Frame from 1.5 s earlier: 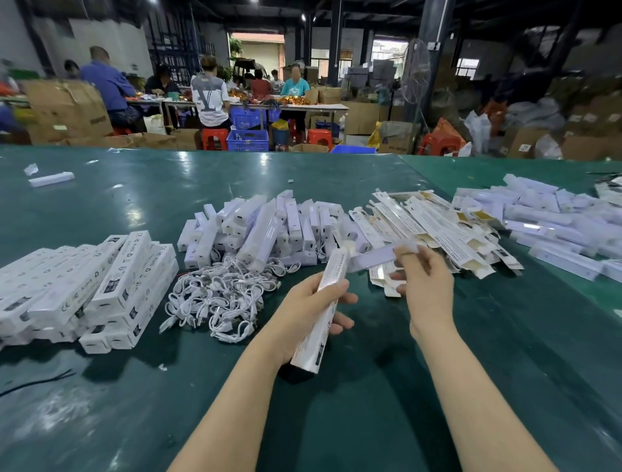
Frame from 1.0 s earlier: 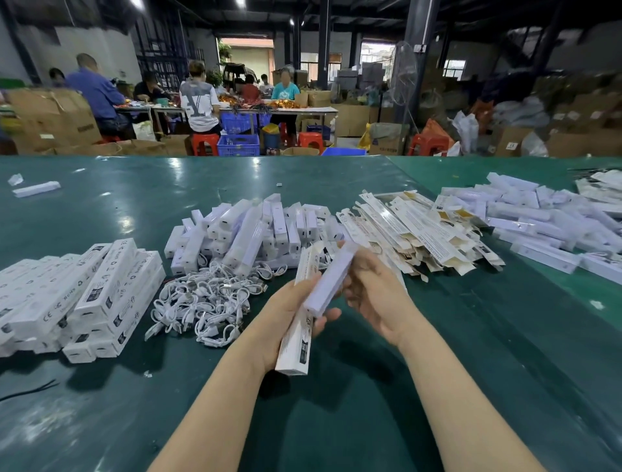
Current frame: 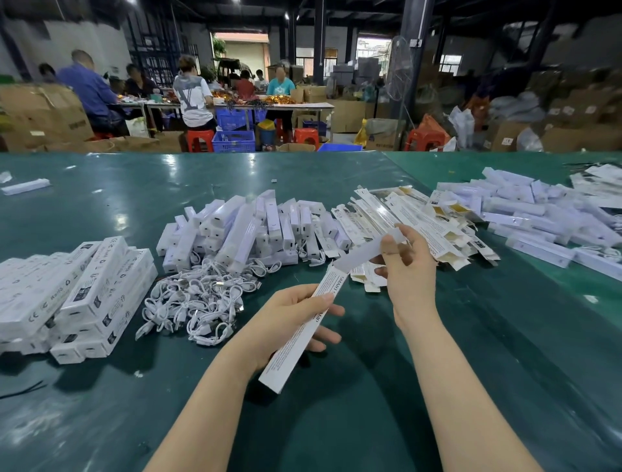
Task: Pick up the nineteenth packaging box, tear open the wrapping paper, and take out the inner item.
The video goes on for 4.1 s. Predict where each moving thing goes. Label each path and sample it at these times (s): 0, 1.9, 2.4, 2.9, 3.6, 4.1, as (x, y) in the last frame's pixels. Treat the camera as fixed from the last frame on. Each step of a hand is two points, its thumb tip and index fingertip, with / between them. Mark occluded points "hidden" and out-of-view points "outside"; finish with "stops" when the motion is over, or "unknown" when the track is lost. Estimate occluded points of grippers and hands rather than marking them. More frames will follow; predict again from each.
long white printed box: (304, 329) (299, 327) (300, 327) (293, 325) (283, 337) (292, 354)
coiled white cable: hidden (227, 284) (309, 287) (305, 283) (330, 260) (336, 287)
left hand: (332, 295)/(339, 292) (282, 292)/(299, 283) (299, 275)/(306, 281) (301, 273)/(301, 281) (313, 280)/(325, 282) (340, 318)/(340, 317)
right hand: (388, 233)/(396, 223) (219, 282)/(225, 283) (318, 283)/(314, 284) (309, 278)/(309, 284) (341, 254)/(335, 257) (332, 284)/(333, 283)

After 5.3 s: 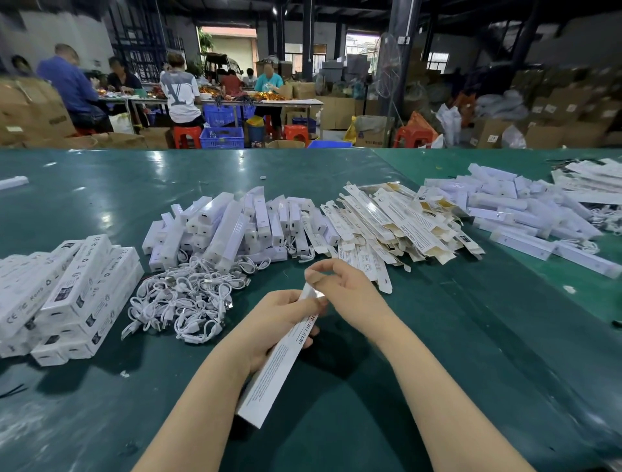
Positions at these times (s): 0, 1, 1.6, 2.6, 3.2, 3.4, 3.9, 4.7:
long white printed box: (281, 355) (286, 344) (287, 342) (291, 341) (288, 345) (286, 346) (306, 306) (81, 281)
left hand: (327, 299)/(326, 313) (320, 278)/(315, 275) (330, 291)/(307, 266) (326, 287)/(315, 270) (320, 287)/(310, 274) (321, 288)/(299, 272) (321, 280)/(323, 272) (81, 276)/(96, 253)
right hand: (304, 269)/(304, 269) (315, 263)/(308, 263) (318, 267)/(305, 265) (316, 266)/(307, 272) (306, 273)/(303, 278) (310, 273)/(305, 278) (338, 254)/(319, 245) (244, 275)/(238, 259)

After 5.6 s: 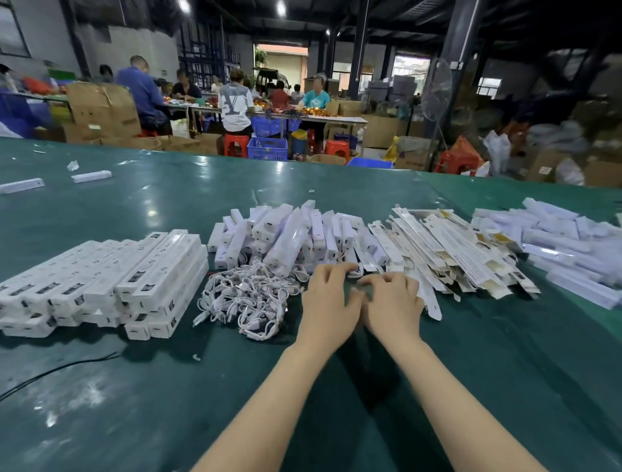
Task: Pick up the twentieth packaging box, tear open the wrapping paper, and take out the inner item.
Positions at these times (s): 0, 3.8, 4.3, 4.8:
long white printed box: hidden (350, 363) (348, 365) (368, 285)
right hand: (363, 290)/(359, 281) (372, 277)/(361, 280) (362, 283)/(356, 289) (401, 270)/(395, 272)

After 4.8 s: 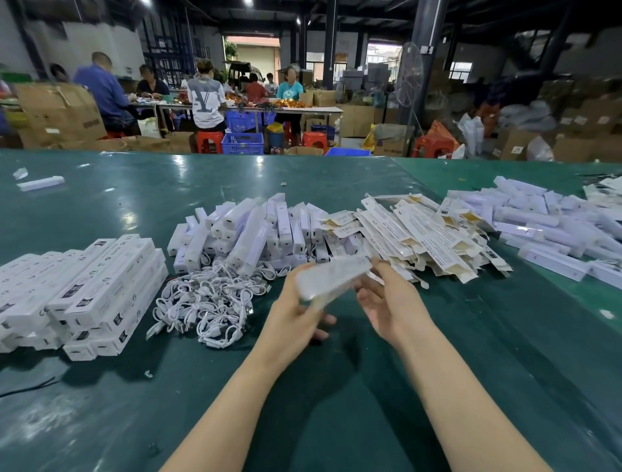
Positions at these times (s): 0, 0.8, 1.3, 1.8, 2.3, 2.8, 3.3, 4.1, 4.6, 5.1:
long white printed box: (332, 277) (281, 288) (283, 283) (291, 293) (285, 289) (288, 289) (318, 323) (324, 322) (305, 313) (304, 319)
wrapped white light bar: hidden (318, 219) (313, 222) (362, 251) (319, 271) (303, 290) (380, 251) (374, 267) hidden hidden
left hand: (331, 295)/(328, 266) (280, 257)/(299, 271) (294, 262)/(302, 269) (297, 264)/(306, 268) (303, 267)/(300, 259) (311, 262)/(311, 269) (339, 301)/(343, 289) (336, 315)/(350, 297) (320, 307)/(327, 284) (300, 299)/(303, 292)
right hand: (366, 259)/(360, 262) (309, 259)/(316, 253) (329, 223)/(319, 217) (363, 251)/(376, 239) (349, 256)/(332, 277) (330, 266)/(324, 284) (406, 243)/(406, 239) (355, 267)/(353, 283) (284, 266)/(283, 260) (264, 269)/(260, 250)

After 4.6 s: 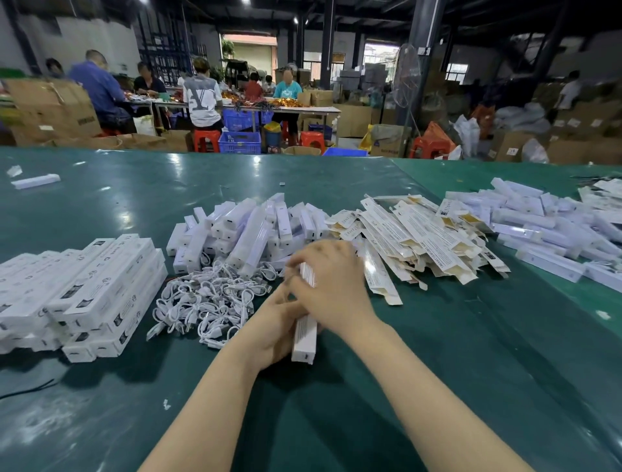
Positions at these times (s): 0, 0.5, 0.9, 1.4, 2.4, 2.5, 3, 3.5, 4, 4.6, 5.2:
long white printed box: (306, 313) (304, 319) (305, 308) (310, 313) (322, 320) (327, 324) (330, 330) (322, 328) (311, 345) (313, 367) (312, 371)
coiled white cable: hidden (272, 260) (329, 298) (331, 286) (373, 267) (380, 265) hidden hidden hidden hidden hidden
left hand: (321, 308)/(328, 285) (301, 299)/(303, 293) (316, 276)/(323, 296) (315, 281)/(331, 293) (342, 313)/(335, 275) (347, 320)/(347, 286) (350, 325)/(357, 291) (342, 317)/(340, 276) (343, 305)/(335, 275) (356, 326)/(340, 300) (356, 328)/(331, 282)
right hand: (285, 267)/(285, 261) (266, 270)/(261, 251) (328, 301)/(311, 281) (329, 286)/(321, 281) (380, 252)/(394, 237) (387, 248)/(398, 240) (369, 260)/(373, 263) (364, 261)/(350, 266) (334, 276)/(335, 270) (341, 281)/(333, 282) (327, 291)/(330, 300)

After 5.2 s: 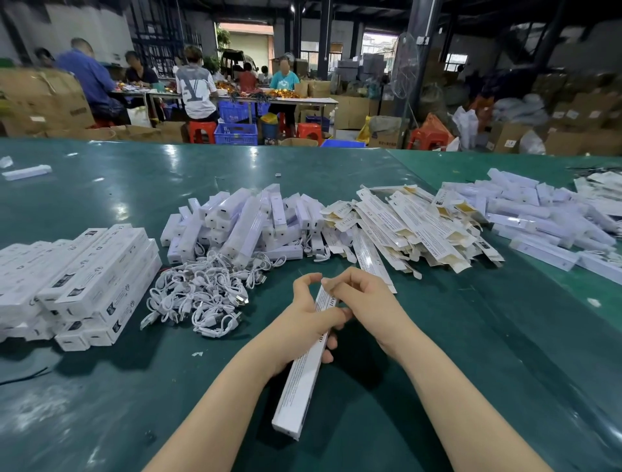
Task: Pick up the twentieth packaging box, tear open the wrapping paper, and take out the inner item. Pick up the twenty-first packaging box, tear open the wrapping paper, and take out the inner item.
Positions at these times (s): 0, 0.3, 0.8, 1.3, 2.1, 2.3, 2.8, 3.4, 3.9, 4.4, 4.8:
long white printed box: (306, 358) (314, 333) (317, 309) (199, 277) (15, 279) stops
long white printed box: hidden hidden (371, 261) (371, 261) (371, 261) (371, 261) (371, 261) (373, 258) (262, 286) (316, 307) (315, 329)
left hand: (350, 315)/(326, 271) (346, 306)/(321, 272) (324, 288)/(330, 286) (221, 250)/(214, 238) (61, 233)/(44, 255) (144, 220)/(143, 208) (281, 282)/(295, 269) (303, 278)/(307, 265) (274, 263)/(292, 268) (335, 293)/(332, 301) (327, 304)/(311, 243)
right hand: (321, 280)/(324, 289) (332, 273)/(332, 269) (358, 252)/(337, 254) (273, 260)/(269, 250) (254, 285)/(246, 272) (254, 285)/(247, 272) (321, 257)/(324, 250) (396, 251)/(404, 242) (288, 282)/(285, 278) (316, 251)/(326, 244) (306, 257)/(303, 246)

